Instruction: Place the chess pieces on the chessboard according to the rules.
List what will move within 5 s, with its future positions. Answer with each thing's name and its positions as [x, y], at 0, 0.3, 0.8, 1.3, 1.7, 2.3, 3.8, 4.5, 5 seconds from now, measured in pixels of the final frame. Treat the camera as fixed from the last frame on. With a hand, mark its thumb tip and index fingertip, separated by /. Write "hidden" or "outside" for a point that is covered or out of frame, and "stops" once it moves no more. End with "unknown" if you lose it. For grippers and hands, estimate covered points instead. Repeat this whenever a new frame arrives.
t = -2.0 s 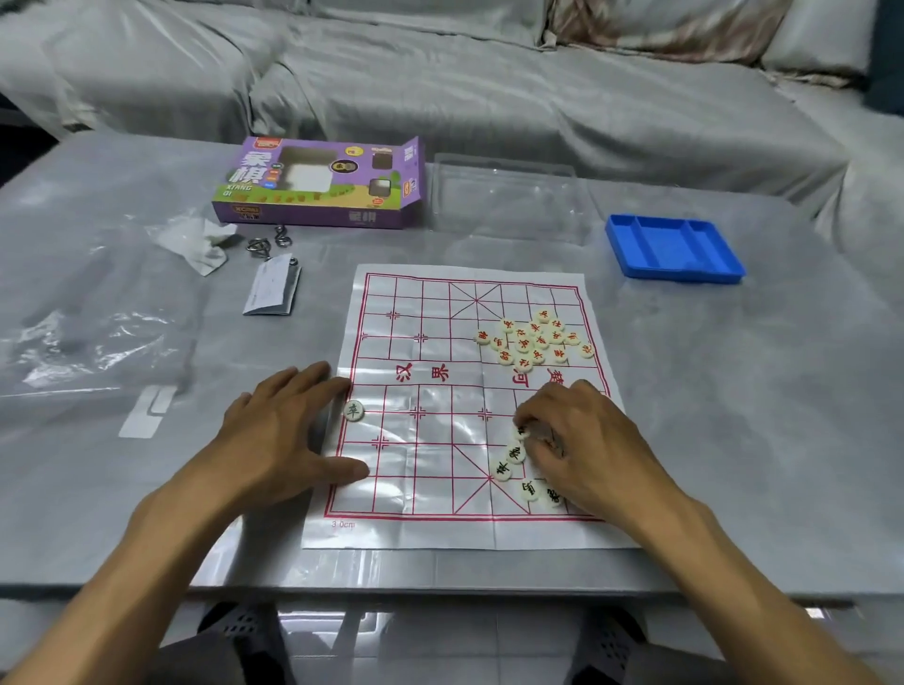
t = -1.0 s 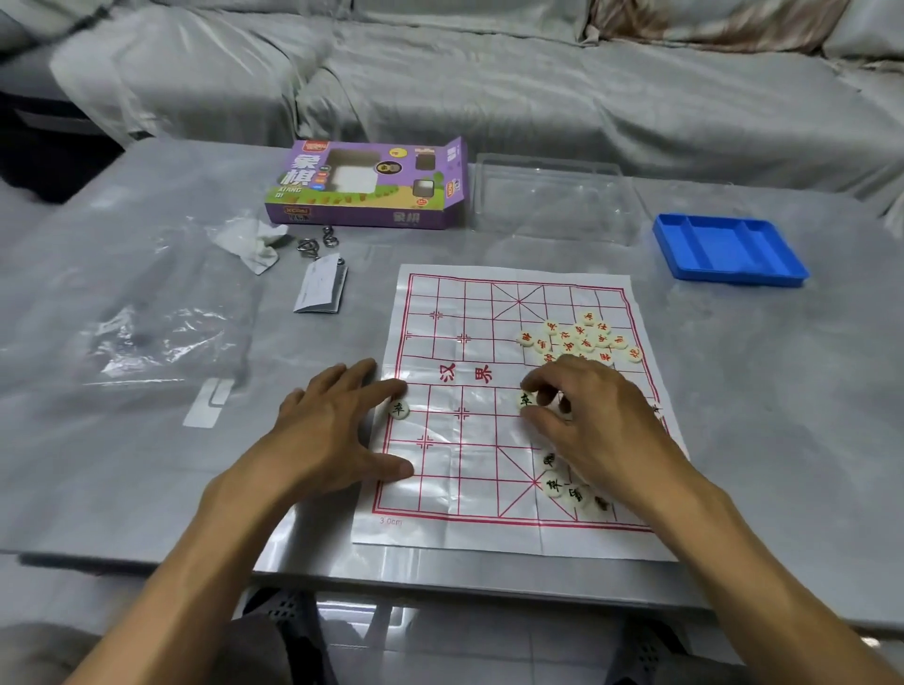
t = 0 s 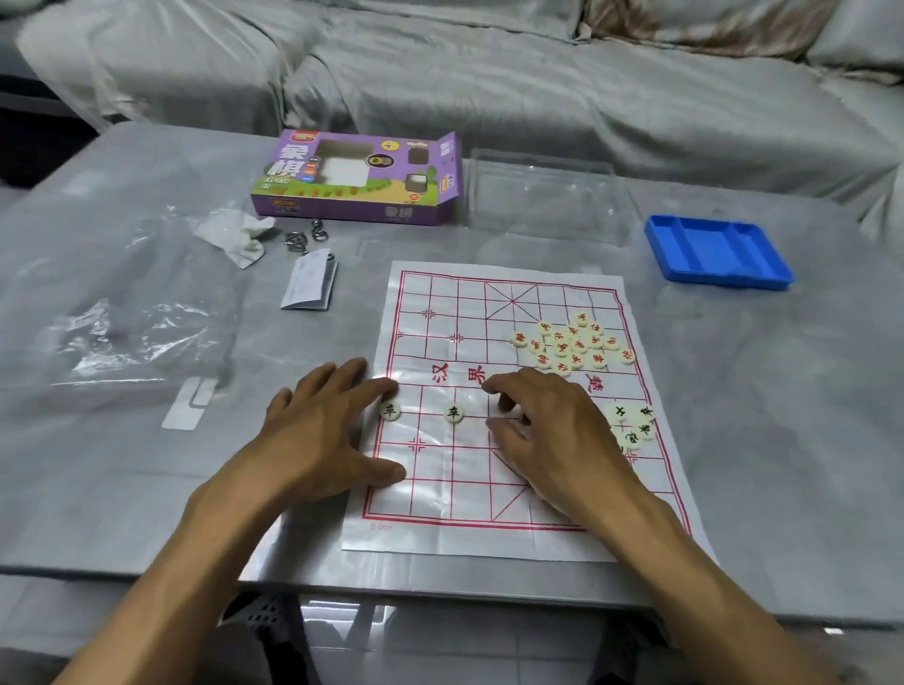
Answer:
round black soldier chess piece: [550, 487] [550, 487] [550, 487] [550, 487] [545, 484] [539, 431] [525, 416] stops
round black cannon chess piece: [646, 431] [646, 431] [646, 431] [646, 431] [646, 431] hidden hidden hidden [655, 450]
round black advisor chess piece: [582, 416] [582, 416] [582, 416] [582, 416] [582, 416] hidden [589, 422] [592, 427] [618, 445]
round black general chess piece: [606, 428] [606, 428] [606, 428] [606, 428] [606, 428] hidden hidden [614, 425] [635, 439]
right hand: [490, 417]/[482, 388] [620, 425]/[615, 419] [610, 466]/[579, 440] [556, 501]/[532, 478] [542, 492]/[530, 468] [531, 435]/[522, 413] [595, 424]/[576, 398] [602, 430]/[584, 401] [601, 448]/[588, 402]

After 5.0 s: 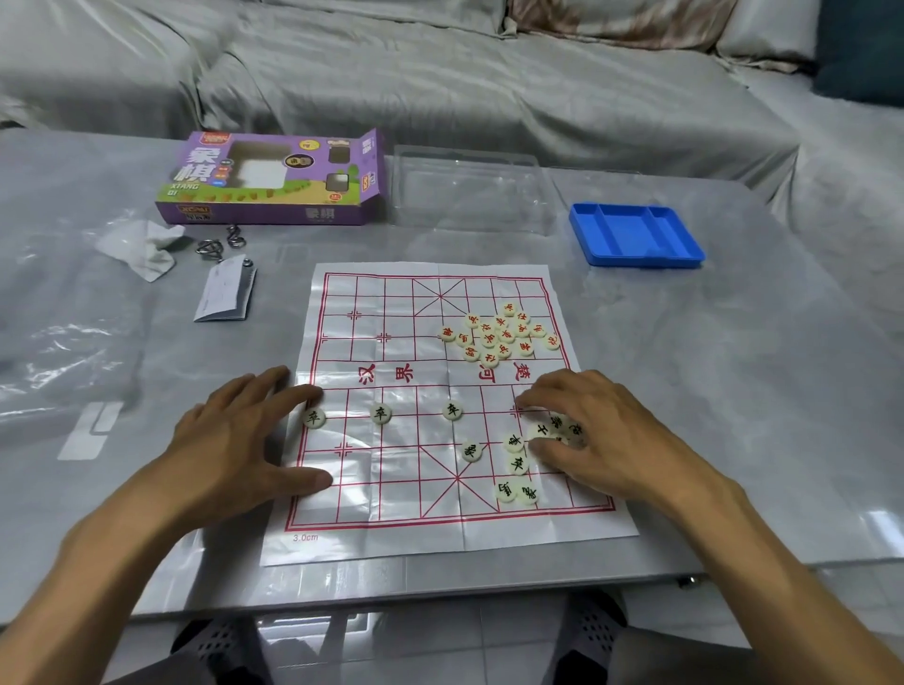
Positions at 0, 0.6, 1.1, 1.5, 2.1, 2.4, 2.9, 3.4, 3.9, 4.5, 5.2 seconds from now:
round black soldier chess piece: hidden [593, 435] [590, 430] [570, 476] [555, 421] [520, 402] stops
round black soldier chess piece: [518, 463] [518, 463] [518, 463] [518, 463] [518, 463] [518, 463] [518, 463] [518, 463] [526, 467] [583, 399] [581, 405]
right hand: [524, 434]/[512, 390] [589, 409]/[576, 391] [588, 421]/[582, 416] [591, 469]/[573, 452] [544, 428]/[546, 409] [514, 404]/[512, 389] [530, 392]/[528, 377] [549, 485]/[541, 463] [506, 457]/[515, 445] [573, 402]/[579, 388] [574, 398]/[576, 396]

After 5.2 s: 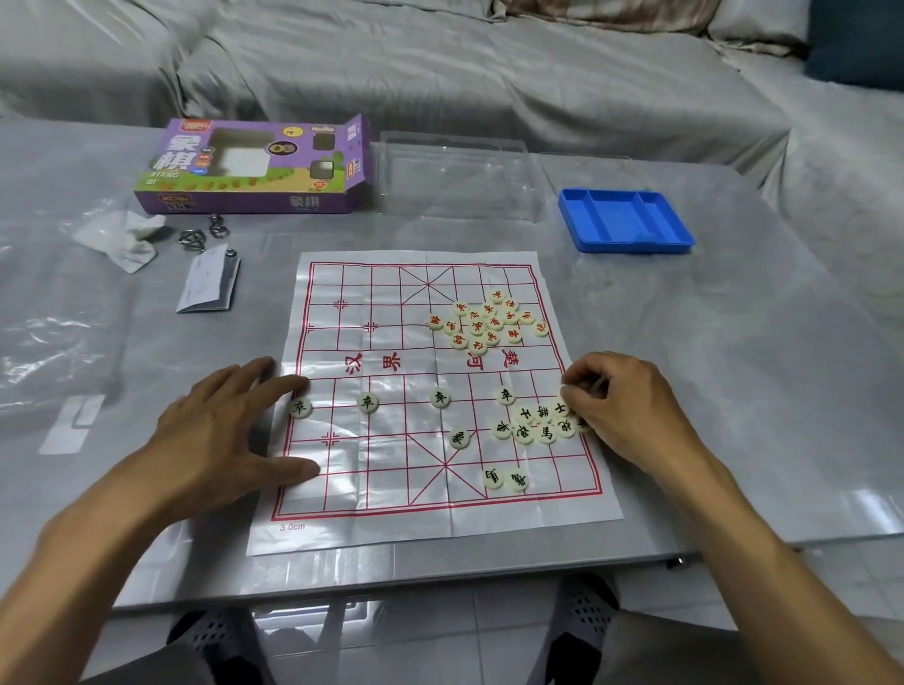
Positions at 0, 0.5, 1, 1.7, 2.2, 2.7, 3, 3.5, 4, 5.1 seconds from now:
round black cannon chess piece: [565, 427] [565, 427] [568, 431] [573, 436] [566, 445] [567, 446] [575, 434] [370, 432] [329, 438] [323, 440]
left hand: [313, 470]/[307, 370] [322, 467]/[306, 373] [314, 471]/[307, 371] [315, 471]/[305, 373] [313, 471]/[304, 373] [317, 469]/[305, 372] [331, 469]/[313, 371] [311, 469]/[300, 372] [306, 457]/[295, 368] [310, 431]/[289, 371]
right hand: [562, 383]/[565, 381] [581, 433]/[586, 407] [561, 434]/[550, 400] [569, 443]/[578, 426] [559, 453]/[560, 427] [561, 453]/[559, 424] [566, 442]/[574, 421] [369, 435]/[360, 414] [318, 442]/[322, 422] [369, 419]/[366, 394]

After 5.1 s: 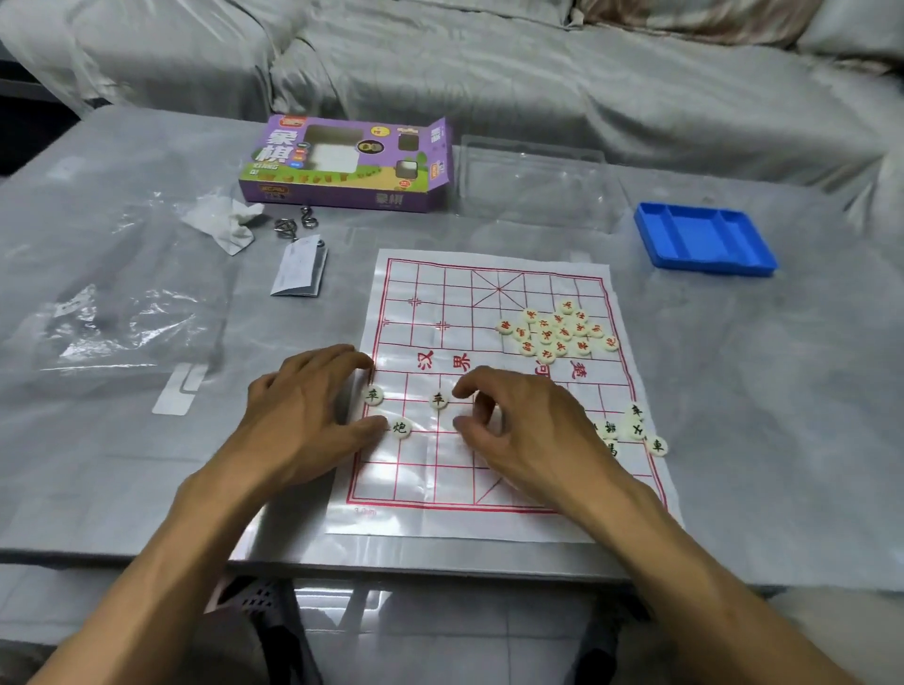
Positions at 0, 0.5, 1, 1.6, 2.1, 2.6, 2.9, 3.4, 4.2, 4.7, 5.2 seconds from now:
round black cannon chess piece: [594, 445] [594, 445] [594, 445] [592, 447] [577, 458] [578, 464] [577, 470] [578, 468] [613, 446] [616, 438] [617, 439]
round black general chess piece: [609, 428] [609, 428] [609, 428] [603, 438] [597, 447] stops
left hand: [394, 418]/[373, 359] [403, 446]/[374, 362] stops
right hand: [455, 413]/[451, 389] [639, 430]/[627, 398] [644, 458]/[646, 420] [590, 455]/[584, 417] [602, 475]/[597, 429] [569, 455]/[566, 436] [584, 467]/[565, 443] [570, 470]/[569, 437] [612, 448]/[602, 423] [611, 442]/[609, 418] [626, 425]/[615, 403]

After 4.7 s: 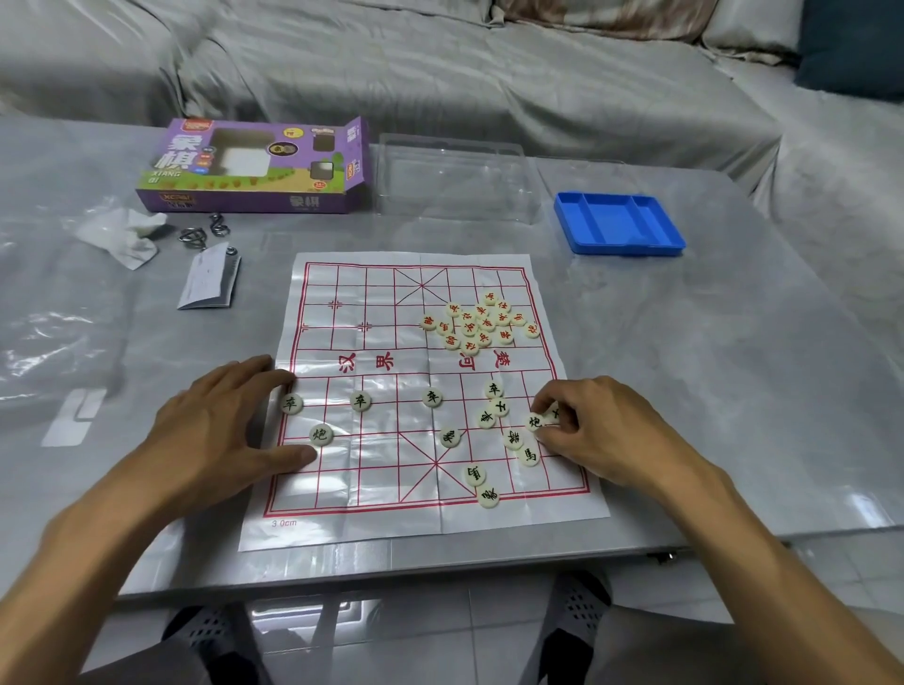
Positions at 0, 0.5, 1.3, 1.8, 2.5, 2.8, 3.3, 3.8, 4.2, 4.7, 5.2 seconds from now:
round black chariot chess piece: [576, 428] [576, 428] [576, 428] [580, 431] [587, 483] stops
round black horse chess piece: [530, 455] [530, 455] [530, 455] [530, 455] [530, 455] [530, 455] [531, 458] [562, 477] [558, 485] stops
right hand: [530, 426]/[529, 403] [542, 408]/[532, 387] [579, 427]/[587, 410] [565, 439]/[574, 425] [587, 493]/[576, 474] [574, 465]/[579, 443] [528, 456]/[528, 435] [556, 484]/[564, 465] [548, 489]/[557, 473] [549, 493]/[553, 474] [545, 443]/[542, 422]

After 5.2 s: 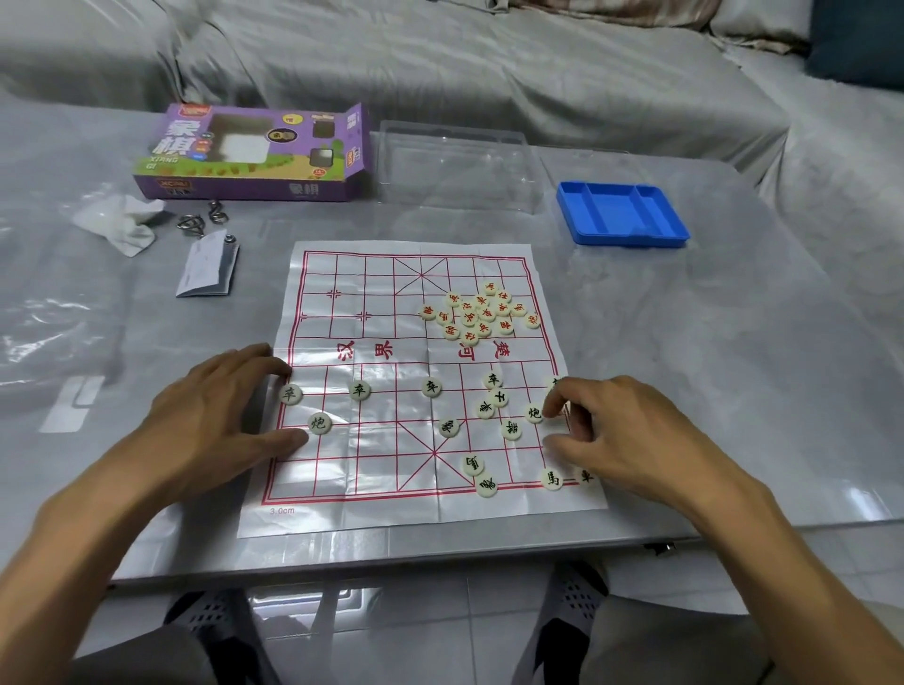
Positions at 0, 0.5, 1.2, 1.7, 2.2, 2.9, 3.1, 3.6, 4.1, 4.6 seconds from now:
round black elephant chess piece: [449, 427] [449, 426] [522, 434] [516, 477] [516, 479] [516, 479] [516, 479] [516, 479] hidden hidden
round black advisor chess piece: hidden hidden hidden hidden hidden hidden [555, 404] [555, 405] [488, 473] [476, 484]
round black horse chess piece: [473, 465] [473, 465] [473, 465] [473, 465] [472, 463] [447, 431] stops
round black elephant chess piece: [486, 486] [486, 486] [486, 486] [486, 486] [486, 486] [465, 442] stops
right hand: [544, 433]/[541, 412] [480, 441]/[447, 411] [514, 435]/[499, 405] [504, 482]/[482, 448] [474, 494]/[473, 459] [527, 381]/[517, 371] [557, 412]/[537, 390] [552, 406]/[545, 386] [483, 476]/[475, 452] [463, 480]/[462, 457]

